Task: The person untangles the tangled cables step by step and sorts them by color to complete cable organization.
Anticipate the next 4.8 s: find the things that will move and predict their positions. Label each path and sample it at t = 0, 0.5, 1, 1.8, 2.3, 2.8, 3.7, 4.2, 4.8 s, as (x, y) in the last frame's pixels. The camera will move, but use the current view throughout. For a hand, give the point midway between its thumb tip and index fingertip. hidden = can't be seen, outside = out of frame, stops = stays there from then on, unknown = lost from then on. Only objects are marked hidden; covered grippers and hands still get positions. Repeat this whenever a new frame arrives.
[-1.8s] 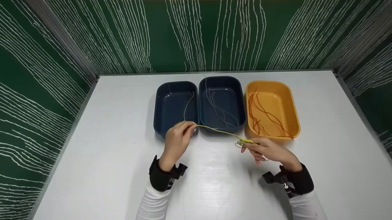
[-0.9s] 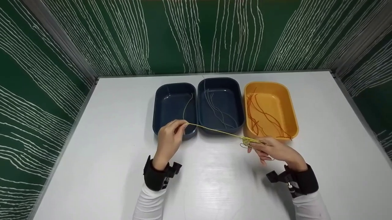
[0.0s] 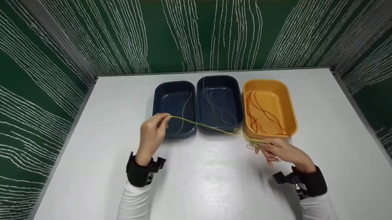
tangled bundle of yellow and gray cables: (257, 143) (268, 146) (274, 145) (273, 147) (271, 147) (269, 147) (267, 148) stops
yellow cable: (211, 127) (204, 126) (165, 109) (164, 88) (161, 84) (153, 75) (164, 89) (165, 92) (172, 91)
right hand: (265, 149) (273, 150) (281, 150) (279, 152) (277, 152) (276, 152) (274, 152) stops

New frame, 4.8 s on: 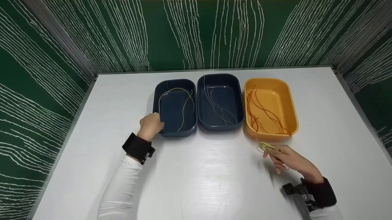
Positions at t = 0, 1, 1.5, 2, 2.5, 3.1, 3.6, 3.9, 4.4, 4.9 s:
tangled bundle of yellow and gray cables: (267, 147) (263, 146) (252, 143) (240, 142) (231, 140) (228, 140) (234, 137) (236, 138) (238, 141) (269, 135)
yellow cable: (172, 89) (171, 93) (175, 98) stops
gray cable: hidden hidden hidden hidden hidden (220, 143) (217, 142) (215, 140) (214, 141) (192, 119)
left hand: (168, 124) (167, 118) (174, 118) (203, 127) (224, 139) (225, 142) (218, 139) (213, 137) (207, 136) (181, 124)
right hand: (273, 152) (270, 151) (260, 148) (246, 147) (236, 145) (234, 146) (239, 143) (242, 143) (247, 146) (273, 140)

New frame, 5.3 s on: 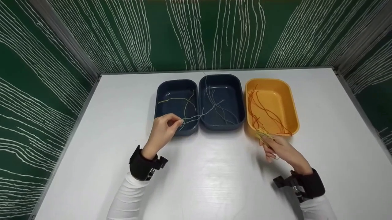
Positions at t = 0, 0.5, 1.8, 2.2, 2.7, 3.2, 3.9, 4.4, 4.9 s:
tangled bundle of yellow and gray cables: (262, 136) (260, 136) (258, 137) (257, 137) (255, 138) (250, 140) (236, 144) (232, 148) (230, 150)
gray cable: (201, 115) (208, 110) (220, 108) (221, 109) (221, 106) stops
left hand: (190, 121) (202, 115) (222, 108) (222, 111) (224, 112) (233, 123) (235, 136) (235, 143) (233, 146)
right hand: (269, 141) (266, 141) (264, 143) (264, 143) (263, 144) (258, 146) (245, 150) (240, 153) (238, 155)

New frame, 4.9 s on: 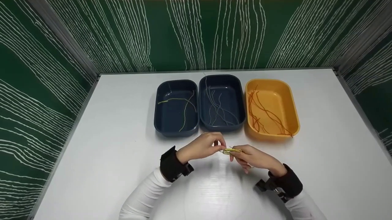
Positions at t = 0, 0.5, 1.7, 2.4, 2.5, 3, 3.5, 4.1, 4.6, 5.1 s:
tangled bundle of yellow and gray cables: (230, 151) (230, 153) (233, 153) (244, 148) stops
yellow cable: hidden (225, 151) (214, 146) (198, 127) (197, 124) (184, 110) (173, 102) (175, 108) (179, 112) (183, 116)
left hand: (233, 147) (231, 148) (212, 134) (187, 122) (185, 120) (168, 110) (159, 104) (167, 108) (175, 113) (178, 117)
right hand: (239, 156) (238, 157) (244, 158) (253, 155) stops

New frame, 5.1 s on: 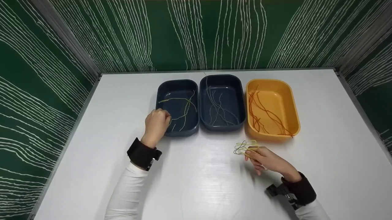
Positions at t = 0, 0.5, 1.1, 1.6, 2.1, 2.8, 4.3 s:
tangled bundle of yellow and gray cables: (246, 147) (242, 146) (234, 146) (231, 147) (230, 146) (233, 148) (244, 142)
yellow cable: hidden hidden hidden (227, 144) (226, 143) (214, 135) (198, 133)
left hand: (178, 116) (196, 125) (223, 139) (231, 143) (226, 141) (206, 134) (182, 129)
right hand: (254, 156) (251, 154) (244, 153) (241, 154) (242, 154) (246, 154) (256, 150)

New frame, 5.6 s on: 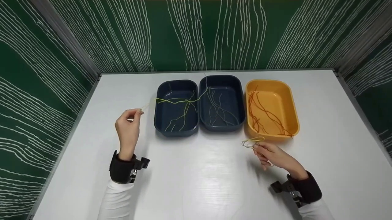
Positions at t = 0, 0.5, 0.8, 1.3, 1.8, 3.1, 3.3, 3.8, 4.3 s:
tangled bundle of yellow and gray cables: (253, 143) (253, 144) (252, 144) (250, 144) (248, 144) (228, 148) stops
left hand: (149, 110) (154, 110) (164, 113) (175, 120) (178, 123) (231, 137) (232, 139) (232, 140) (218, 136)
right hand: (263, 151) (263, 151) (262, 152) (260, 152) (258, 152) (240, 155) stops

